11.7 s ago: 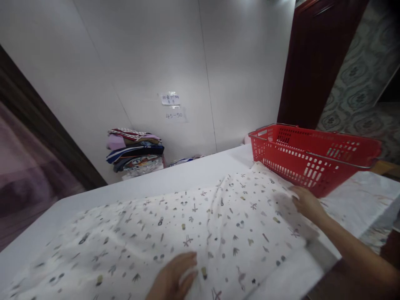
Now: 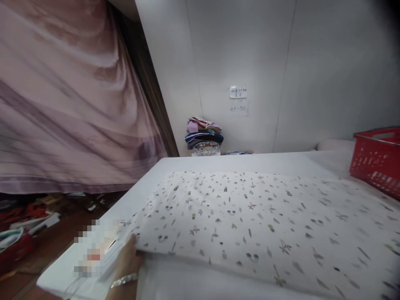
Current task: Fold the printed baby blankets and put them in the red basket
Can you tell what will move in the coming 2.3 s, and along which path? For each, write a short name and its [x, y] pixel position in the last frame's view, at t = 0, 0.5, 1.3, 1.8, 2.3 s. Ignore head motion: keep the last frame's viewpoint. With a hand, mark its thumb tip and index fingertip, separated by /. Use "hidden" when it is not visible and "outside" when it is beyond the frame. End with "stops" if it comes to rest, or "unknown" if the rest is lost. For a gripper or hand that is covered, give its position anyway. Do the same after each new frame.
white printed baby blanket: hidden hidden [246, 212] [248, 207] [240, 205]

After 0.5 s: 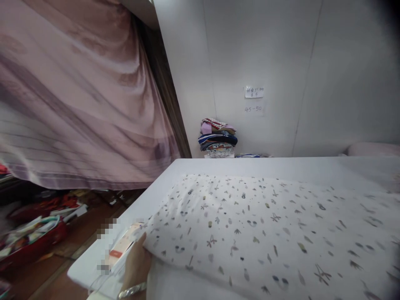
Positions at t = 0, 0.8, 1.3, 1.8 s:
white printed baby blanket: hidden [269, 224] [268, 217] [260, 214]

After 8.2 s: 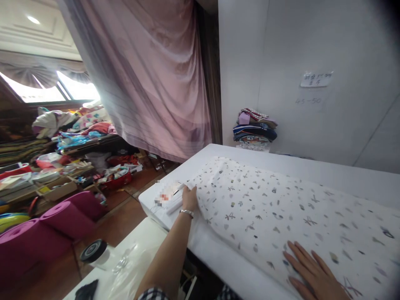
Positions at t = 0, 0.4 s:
left hand: [196, 187]/[195, 185] [207, 197]/[208, 193]

